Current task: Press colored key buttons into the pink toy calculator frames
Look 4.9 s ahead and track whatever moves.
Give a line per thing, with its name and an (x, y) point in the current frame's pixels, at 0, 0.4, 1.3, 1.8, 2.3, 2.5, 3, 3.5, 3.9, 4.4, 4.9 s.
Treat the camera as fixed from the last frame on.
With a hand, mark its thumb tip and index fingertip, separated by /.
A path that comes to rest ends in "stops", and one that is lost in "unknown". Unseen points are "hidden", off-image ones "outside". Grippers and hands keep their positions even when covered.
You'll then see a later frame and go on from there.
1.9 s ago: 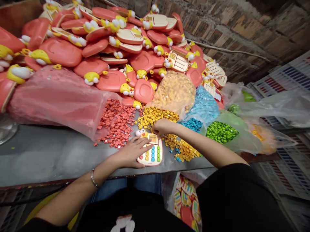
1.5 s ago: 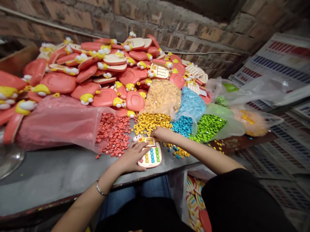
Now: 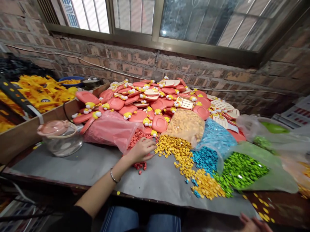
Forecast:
pink toy calculator frame: (159, 124) (158, 123) (164, 164) (160, 171) (165, 181) (163, 183) (161, 175) stops
red key button: hidden hidden hidden hidden hidden hidden hidden (165, 149) (169, 162) (168, 168) (164, 167)
left hand: (154, 154)/(157, 149) (153, 156)/(156, 152) (148, 146)/(151, 143) (155, 169)/(156, 163) (154, 184)/(157, 179) (156, 180)/(160, 175) (155, 185)/(161, 168) (153, 187)/(162, 165) (154, 184)/(160, 162) (154, 185)/(161, 158) (153, 185)/(161, 159)
right hand: (240, 202)/(243, 194) (160, 123)/(161, 121) (175, 170)/(175, 169) (168, 175)/(169, 165) (164, 180)/(163, 171) (162, 182)/(160, 172) (152, 148)/(151, 150) (163, 149)/(161, 146) (169, 162)/(168, 164) (168, 169)/(169, 167) (163, 168)/(165, 167)

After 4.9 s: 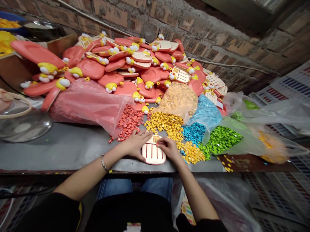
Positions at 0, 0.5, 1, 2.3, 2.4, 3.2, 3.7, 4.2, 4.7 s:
red key button: (157, 143) (151, 145) (148, 144) (146, 156) (146, 157) (145, 158) stops
right hand: (157, 145)/(158, 143) (152, 145)/(150, 141) (150, 144)/(149, 144) (148, 160)/(143, 157) (148, 163)/(142, 158) (146, 164)/(144, 157) (149, 137)/(146, 132) (136, 118)/(132, 116) (168, 131)/(167, 127)

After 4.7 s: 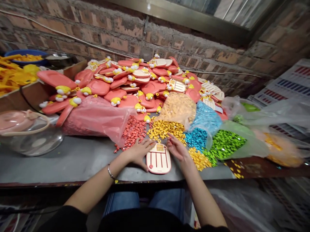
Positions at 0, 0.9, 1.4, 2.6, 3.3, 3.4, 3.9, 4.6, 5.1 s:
red key button: (169, 137) (166, 147) (155, 153) (152, 164) stops
red key button: hidden hidden hidden (171, 148) (165, 150) (165, 155) (152, 157) (153, 161) (153, 161)
left hand: (150, 172)/(157, 144) (153, 167)/(157, 143) (152, 169)/(158, 145) (153, 158)/(158, 145) (155, 160)/(159, 146) (155, 160)/(159, 146) (154, 162)/(159, 147) (155, 157)/(158, 146) (154, 158)/(158, 146)
right hand: (170, 138)/(168, 134) (166, 148)/(163, 150) (158, 153)/(156, 155) (171, 148)/(171, 147) (166, 150)/(164, 152) (165, 156)/(164, 157) (152, 155)/(150, 155) (159, 137)/(158, 136) (141, 130)/(138, 131)

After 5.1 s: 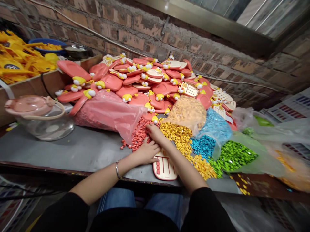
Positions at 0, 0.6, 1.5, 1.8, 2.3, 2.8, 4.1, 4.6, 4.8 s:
red key button: hidden (174, 141) (172, 154) (161, 156) (159, 158) (159, 158) hidden hidden hidden
yellow key button: hidden hidden hidden hidden hidden (190, 150) (170, 160) (165, 157) (164, 168)
left hand: (160, 160)/(164, 148) (160, 180)/(168, 151) (160, 174)/(164, 149) (159, 173)/(165, 148) (160, 174)/(165, 148) (159, 177)/(163, 155) (156, 176)/(162, 156) stops
right hand: (148, 130)/(146, 131) (175, 143)/(173, 140) (174, 156)/(171, 157) (165, 156)/(163, 155) (181, 152)/(179, 148) (190, 152)/(188, 149) (170, 159)/(169, 160) (166, 156)/(165, 158) (164, 167)/(164, 169)

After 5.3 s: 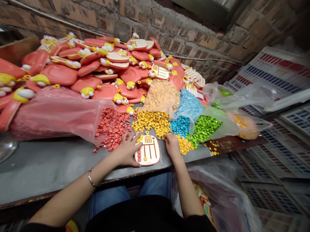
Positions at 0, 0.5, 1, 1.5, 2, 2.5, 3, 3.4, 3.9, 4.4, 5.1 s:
yellow key button: hidden (167, 138) (153, 138) (149, 144) (145, 155) stops
yellow key button: hidden hidden hidden hidden hidden (153, 138) (144, 147) (145, 151) stops
yellow key button: hidden hidden hidden hidden hidden hidden hidden hidden (153, 137) (145, 145) (145, 148)
right hand: (165, 138)/(162, 138) (167, 138)/(167, 139) (153, 136)/(152, 138) (149, 145)/(146, 147) (158, 137)/(155, 138) (154, 138)/(152, 141) (145, 147)/(143, 143) (159, 136)/(157, 135) (153, 136)/(152, 138) (147, 146)/(144, 145) (168, 147)/(164, 146)

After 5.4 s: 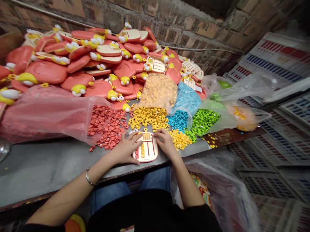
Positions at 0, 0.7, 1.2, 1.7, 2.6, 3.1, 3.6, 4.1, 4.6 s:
blue key button: (154, 136) (152, 134) (148, 142) (149, 152) stops
blue key button: hidden hidden hidden hidden (154, 140) (148, 141) (148, 151) stops
blue key button: hidden hidden hidden hidden hidden hidden (173, 149) (166, 140) (151, 136)
right hand: (156, 137)/(152, 137) (152, 134)/(149, 133) (149, 141)/(146, 142) (171, 141)/(168, 141) (153, 141)/(154, 143) (147, 141)/(145, 141) (168, 149)/(166, 144) (167, 141)/(163, 139) (152, 134)/(149, 138)

